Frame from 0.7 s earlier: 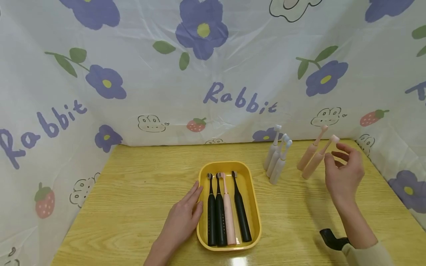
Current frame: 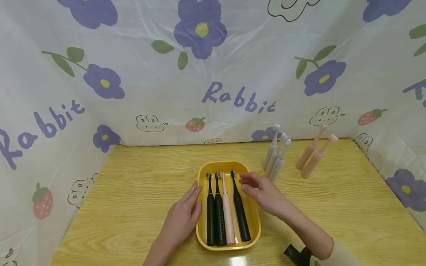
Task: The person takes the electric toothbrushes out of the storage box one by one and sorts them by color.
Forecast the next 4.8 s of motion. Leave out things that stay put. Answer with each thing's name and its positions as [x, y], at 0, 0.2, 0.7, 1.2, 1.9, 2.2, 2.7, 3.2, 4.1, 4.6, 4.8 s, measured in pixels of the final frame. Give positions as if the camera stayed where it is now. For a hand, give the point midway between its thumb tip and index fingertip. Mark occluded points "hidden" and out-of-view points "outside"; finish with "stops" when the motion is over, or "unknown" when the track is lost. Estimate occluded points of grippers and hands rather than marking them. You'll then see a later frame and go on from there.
black electric toothbrush: [239, 209] [239, 209] [236, 210] [235, 210] [237, 207] [242, 207] [265, 197] [291, 187] [346, 164] [350, 154] [349, 154]
right hand: [235, 178] [226, 176] [221, 178] [219, 180] [222, 189] [230, 188] [259, 179] [288, 169] [343, 150] [347, 141] [346, 140]

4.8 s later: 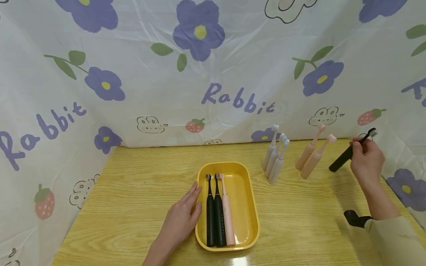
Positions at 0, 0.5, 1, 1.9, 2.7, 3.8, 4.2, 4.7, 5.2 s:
pink electric toothbrush: [227, 211] [227, 211] [227, 211] [227, 211] [227, 211] [233, 211] [249, 195] [287, 182] [323, 172]
right hand: [345, 140] [342, 139] [353, 135] [263, 154] [218, 178] [219, 203] [237, 187] [275, 172] [312, 163]

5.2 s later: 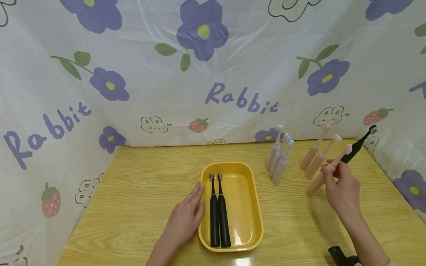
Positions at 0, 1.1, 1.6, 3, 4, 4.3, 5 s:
black electric toothbrush with gold ring: [223, 212] [223, 212] [223, 212] [217, 212] [234, 199] [244, 194] [275, 192]
right hand: [317, 163] [323, 162] [297, 174] [207, 204] [222, 194] [232, 188] [263, 186]

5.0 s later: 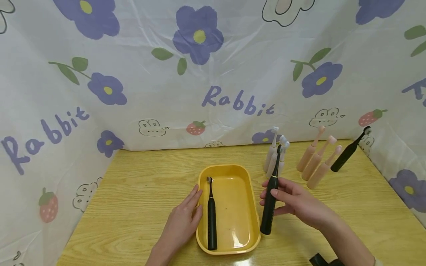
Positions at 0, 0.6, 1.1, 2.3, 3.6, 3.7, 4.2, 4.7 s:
black electric toothbrush with gold ring: [272, 193] [319, 186] [353, 179] [360, 164] [356, 161] stops
right hand: [260, 187] [304, 181] [336, 176] [350, 160] [310, 174] [285, 179] [213, 189] [207, 193]

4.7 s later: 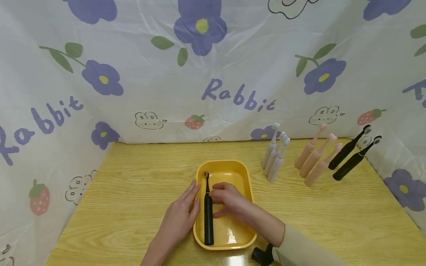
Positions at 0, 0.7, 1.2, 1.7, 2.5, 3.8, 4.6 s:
black electric toothbrush with gold ring: [208, 210] [217, 206] [245, 189] [261, 186] [304, 185] [353, 175] [363, 171]
right hand: [205, 189] [206, 195] [235, 180] [251, 176] [292, 176] [343, 166] [356, 164]

